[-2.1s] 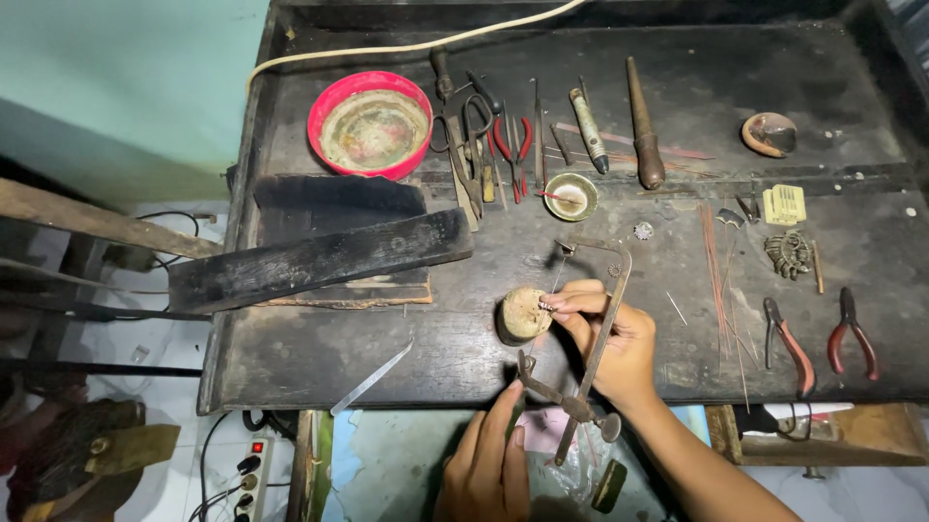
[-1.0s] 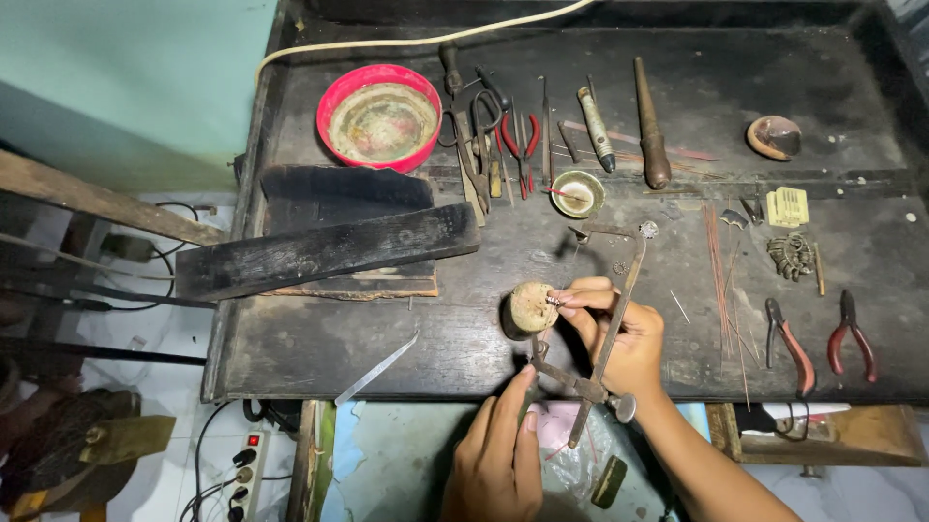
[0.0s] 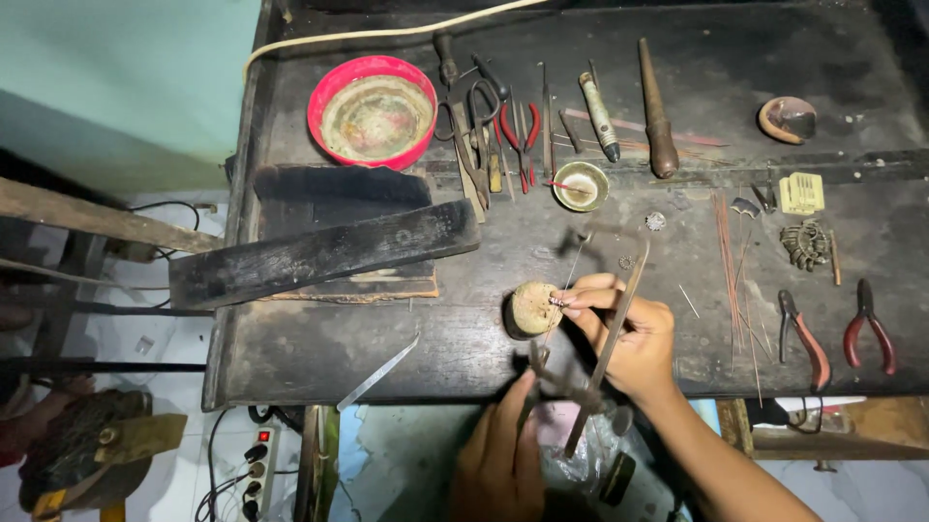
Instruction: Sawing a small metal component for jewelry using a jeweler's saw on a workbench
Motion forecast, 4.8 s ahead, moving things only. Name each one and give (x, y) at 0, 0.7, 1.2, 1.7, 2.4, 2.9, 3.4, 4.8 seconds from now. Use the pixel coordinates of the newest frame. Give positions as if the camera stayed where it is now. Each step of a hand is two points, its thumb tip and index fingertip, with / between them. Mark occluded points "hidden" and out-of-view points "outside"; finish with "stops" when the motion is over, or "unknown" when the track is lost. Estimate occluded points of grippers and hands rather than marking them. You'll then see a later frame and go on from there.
jeweler's saw: (589, 348) (584, 378) (586, 385) (589, 373) (586, 383) (584, 385) (584, 372) (499, 359)
left hand: (527, 419)/(530, 377) (520, 443)/(524, 411) (529, 462)/(532, 446) (527, 447)/(528, 451) (526, 452)/(531, 428) (510, 460)/(530, 435) (521, 434)/(529, 399) (497, 456)/(510, 420)

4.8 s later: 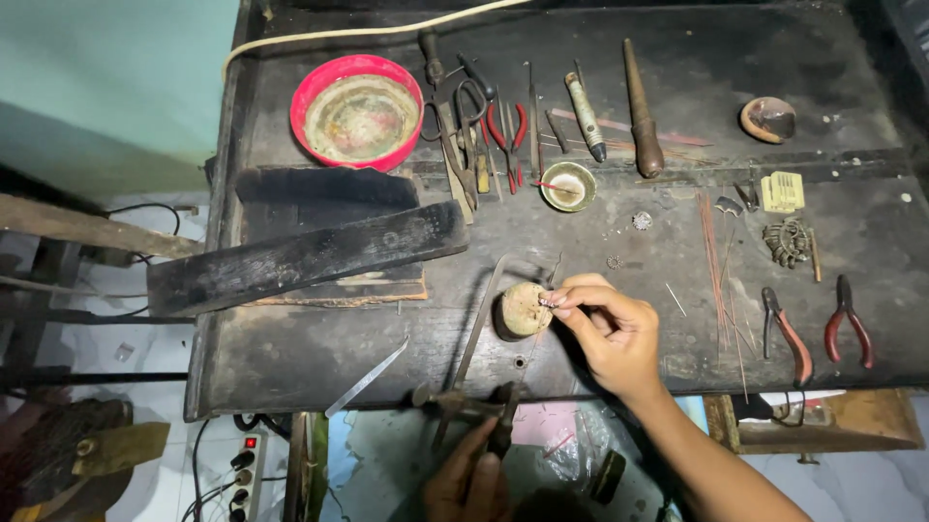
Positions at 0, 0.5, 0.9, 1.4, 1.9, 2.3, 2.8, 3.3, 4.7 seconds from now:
jeweler's saw: (489, 362) (495, 344) (489, 356) (488, 357) (485, 357) (454, 382) (463, 371) (461, 371) (558, 391)
small metal jewelry piece: (546, 302) (547, 300) (545, 303) (545, 302) (547, 303) (546, 300) (590, 317) (609, 347) (548, 301)
left hand: (488, 461)/(500, 424) (497, 439)/(508, 403) (489, 454)/(502, 419) (488, 454)/(499, 417) (485, 453)/(495, 414) (460, 471)/(462, 438) (465, 453)/(466, 418) (467, 452)/(471, 418) (500, 460)/(500, 418)
right hand: (558, 306)/(561, 309) (558, 305)/(561, 308) (557, 306)/(561, 309) (557, 307)/(560, 310) (558, 308)/(561, 309) (559, 303)/(561, 309) (593, 329)/(629, 325) (605, 360)/(656, 355) (559, 309)/(561, 308)

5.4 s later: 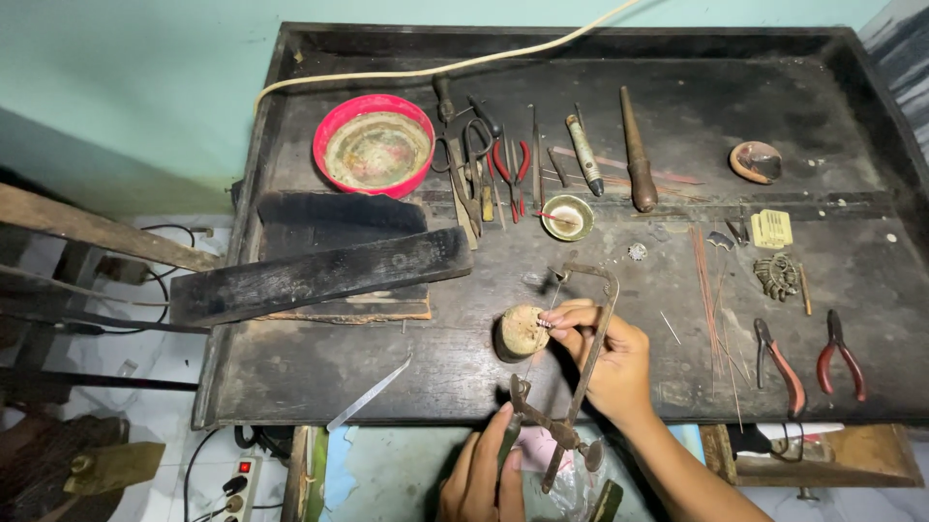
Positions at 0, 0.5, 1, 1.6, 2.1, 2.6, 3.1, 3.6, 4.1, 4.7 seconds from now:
jeweler's saw: (566, 380) (566, 382) (566, 381) (575, 373) (573, 371) (570, 372) (577, 362) (578, 358) (574, 363) (569, 387)
left hand: (511, 448)/(511, 409) (508, 452)/(511, 408) (510, 451)/(514, 411) (514, 447)/(517, 405) (514, 444)/(517, 403) (510, 444)/(518, 400) (518, 437)/(520, 392) (523, 433)/(523, 389) (518, 436)/(519, 392) (509, 457)/(511, 421)

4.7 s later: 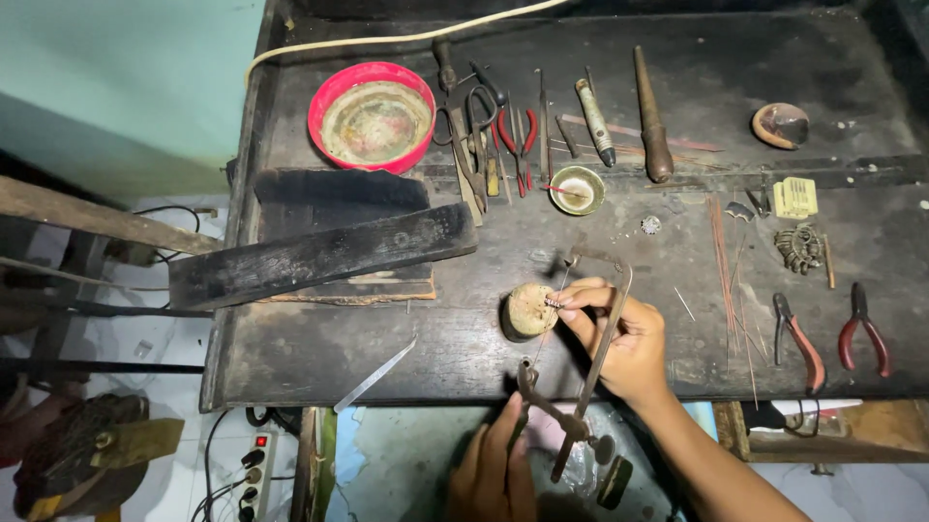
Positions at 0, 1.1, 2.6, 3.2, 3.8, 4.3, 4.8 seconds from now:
jeweler's saw: (578, 368) (576, 389) (576, 385) (579, 368) (500, 365) (501, 350) (496, 356)
left hand: (516, 440)/(518, 403) (513, 465)/(525, 457) (509, 462)/(525, 448) (515, 434)/(522, 400) (498, 448)/(514, 420) (500, 436)/(516, 407) (493, 446)/(510, 412)

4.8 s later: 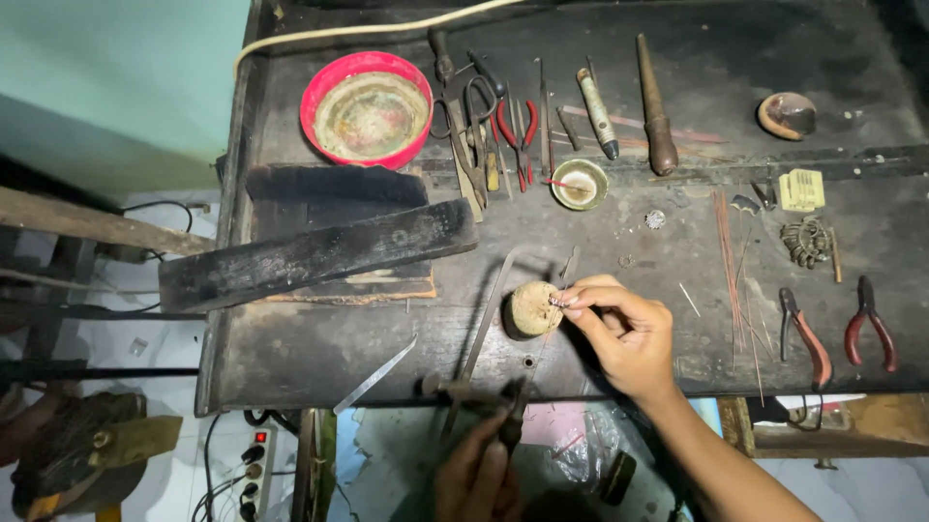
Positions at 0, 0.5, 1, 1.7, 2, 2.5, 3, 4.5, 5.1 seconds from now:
jeweler's saw: (498, 355) (495, 358) (486, 374) (586, 379) (580, 377) (582, 374) (582, 374) (598, 347) (590, 353)
left hand: (497, 447)/(513, 412) (496, 450)/(510, 419) (490, 464)/(506, 436) (517, 437)/(515, 402) (514, 437)/(511, 400) (516, 437)/(515, 399) (514, 440)/(516, 402) (535, 428)/(535, 383) (526, 432)/(530, 391)
right hand: (568, 308)/(572, 308) (569, 308)/(572, 309) (568, 308)/(570, 309) (574, 301)/(597, 290) (571, 303)/(587, 295) (569, 304)/(572, 303) stops

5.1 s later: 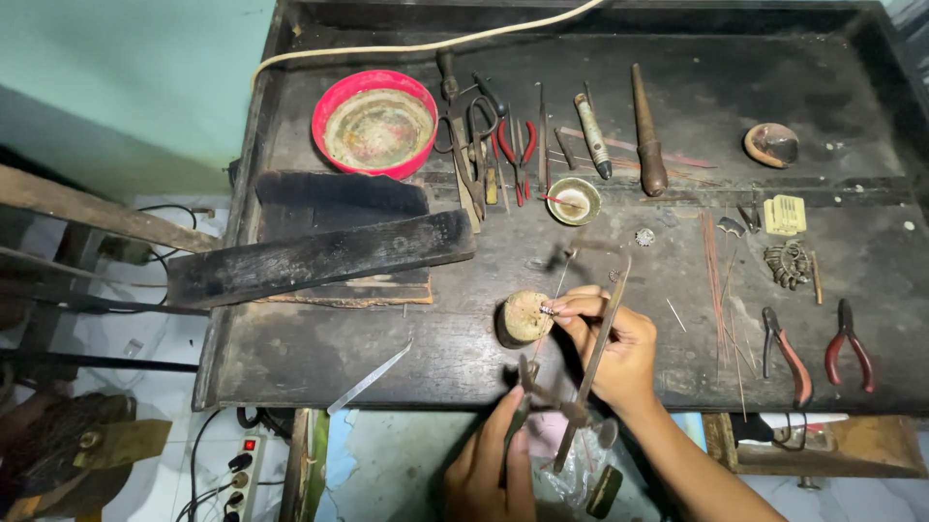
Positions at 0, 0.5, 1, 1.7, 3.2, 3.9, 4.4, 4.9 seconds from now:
jeweler's saw: (576, 358) (582, 358) (572, 390) (579, 380) (577, 373) (551, 367) (494, 369) (490, 359)
left hand: (514, 432)/(519, 393) (515, 431)/(522, 392) (501, 463)/(511, 425) (513, 460)/(524, 451) (506, 446)/(516, 410) (501, 450)/(510, 409) (490, 460)/(505, 427) (494, 450)/(514, 420)

